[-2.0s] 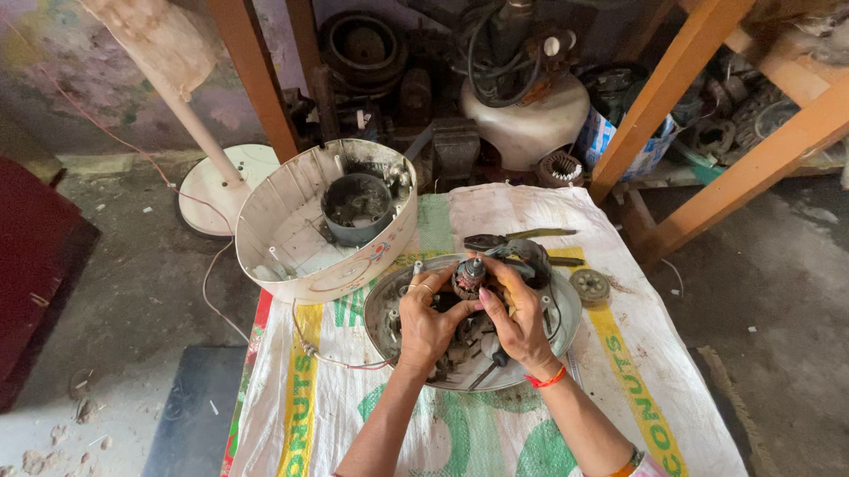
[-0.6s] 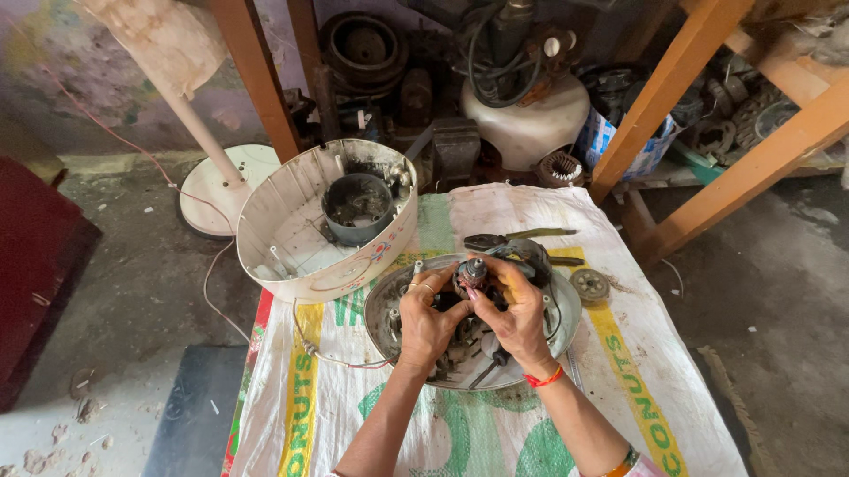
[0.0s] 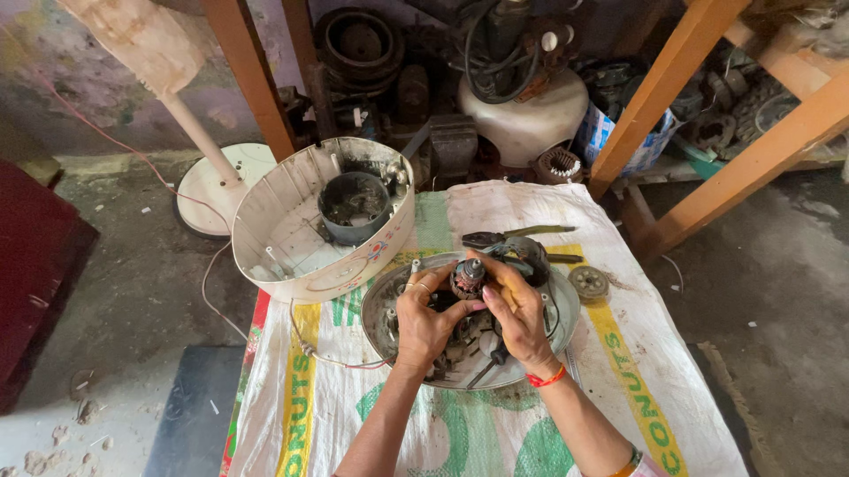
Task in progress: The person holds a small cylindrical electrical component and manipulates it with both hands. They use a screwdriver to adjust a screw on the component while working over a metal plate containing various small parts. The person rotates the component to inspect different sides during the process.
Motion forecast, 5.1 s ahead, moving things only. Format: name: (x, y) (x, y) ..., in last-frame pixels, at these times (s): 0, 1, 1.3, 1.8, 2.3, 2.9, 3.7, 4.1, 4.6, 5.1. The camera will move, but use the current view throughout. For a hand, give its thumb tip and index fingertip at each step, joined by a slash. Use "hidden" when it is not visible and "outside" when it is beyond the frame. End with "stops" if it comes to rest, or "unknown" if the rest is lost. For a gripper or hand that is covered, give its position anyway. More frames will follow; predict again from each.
right hand: (487, 288)/(477, 256) (480, 299)/(479, 266) stops

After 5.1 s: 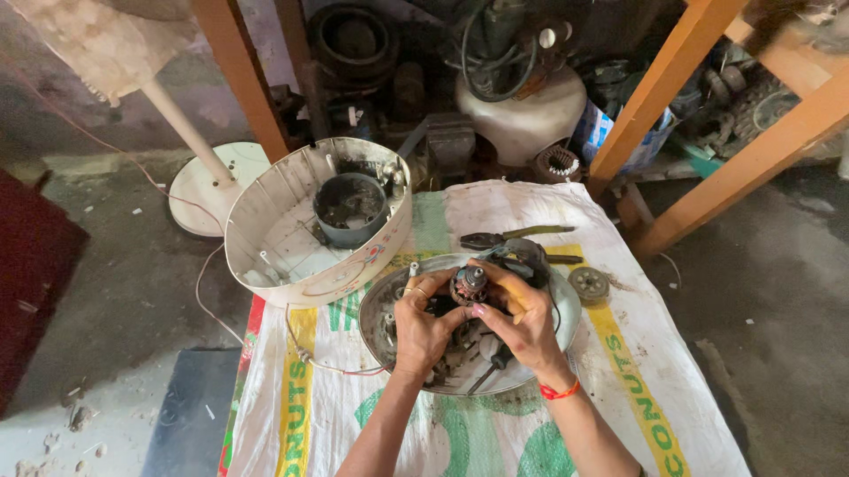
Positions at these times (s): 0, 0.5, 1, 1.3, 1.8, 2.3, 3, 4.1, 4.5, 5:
right hand: (478, 308)/(477, 264) (477, 300)/(467, 257) (467, 304)/(464, 279) (470, 302)/(464, 278) (457, 315)/(480, 266) (464, 310)/(474, 266) (459, 313)/(477, 267) (480, 305)/(479, 272) stops

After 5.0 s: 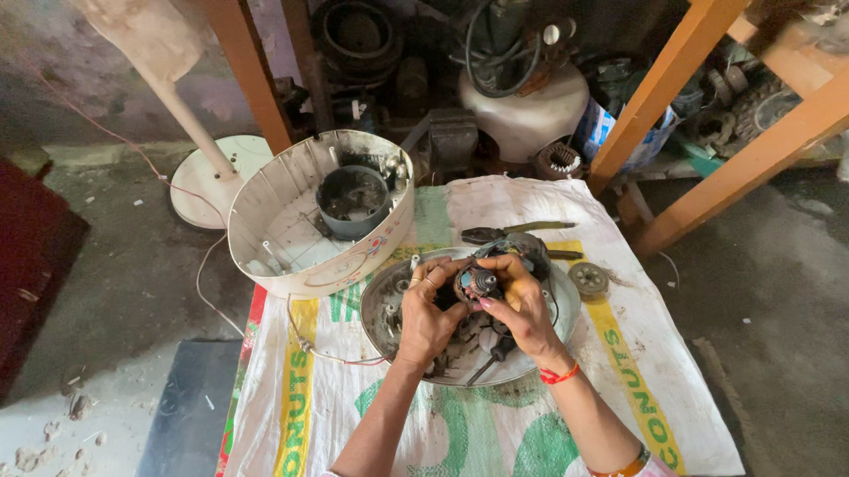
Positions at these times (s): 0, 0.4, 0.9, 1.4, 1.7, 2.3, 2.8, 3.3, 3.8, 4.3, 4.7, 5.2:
right hand: (483, 300)/(481, 267) (482, 300)/(481, 267) (481, 299)/(480, 266) (482, 302)/(481, 267) (481, 303)/(481, 267) (484, 302)/(482, 267) (485, 300)/(479, 269) (484, 299)/(476, 268) (484, 300)/(473, 269) (499, 280)/(479, 262) (478, 295)/(478, 263) (474, 297)/(480, 262)

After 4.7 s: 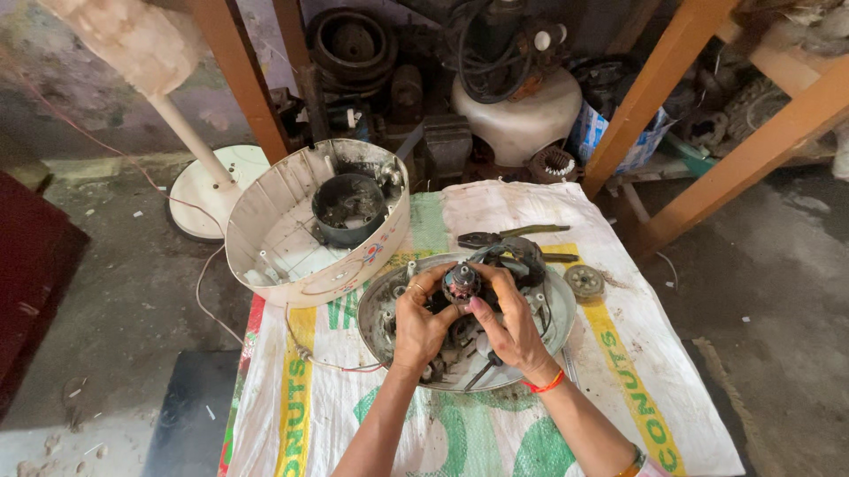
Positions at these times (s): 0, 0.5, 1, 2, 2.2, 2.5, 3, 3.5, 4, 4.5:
small cylindrical motor armature: (462, 284) (460, 287) (460, 286) (467, 286) (467, 286) (468, 288) (467, 286) (465, 258) (453, 238) (457, 236)
left hand: (468, 308)/(454, 267) (469, 309)/(453, 267) (471, 308)/(453, 268) (462, 307)/(454, 266) (461, 307)/(453, 267) (461, 308)/(453, 268) (460, 307)/(451, 270) (457, 283)/(450, 245) (457, 260)/(447, 225) (452, 258)/(456, 213)
right hand: (473, 298)/(472, 267) (469, 301)/(474, 266) (471, 299)/(473, 265) (464, 304)/(472, 262) (465, 303)/(472, 259) (464, 304)/(467, 262) (463, 303)/(475, 258) (466, 277)/(475, 237) (452, 252)/(465, 217) (452, 255)/(470, 219)

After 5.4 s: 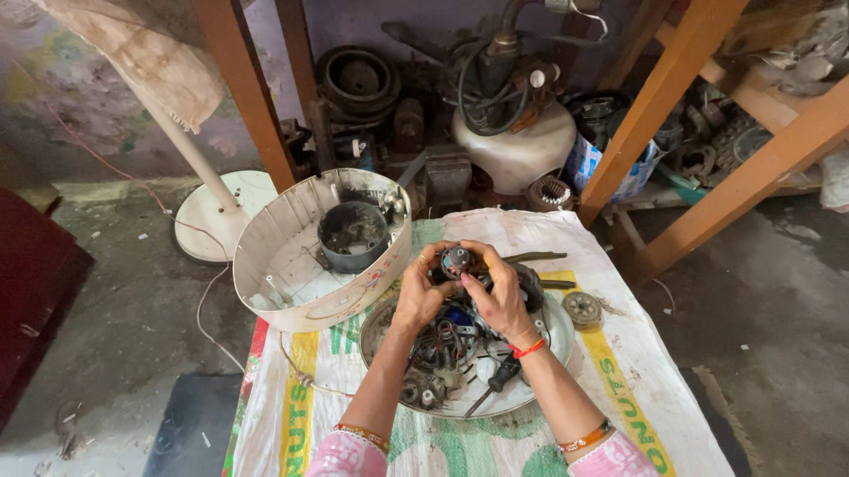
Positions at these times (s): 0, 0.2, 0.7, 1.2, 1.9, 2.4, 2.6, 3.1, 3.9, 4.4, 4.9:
right hand: (466, 274)/(464, 244) (463, 278)/(462, 247) (462, 280)/(461, 253) (461, 277)/(454, 253) (464, 275)/(453, 252) (457, 278)/(454, 250) (454, 278)/(462, 243) (448, 285)/(462, 249) (460, 280)/(460, 249) stops

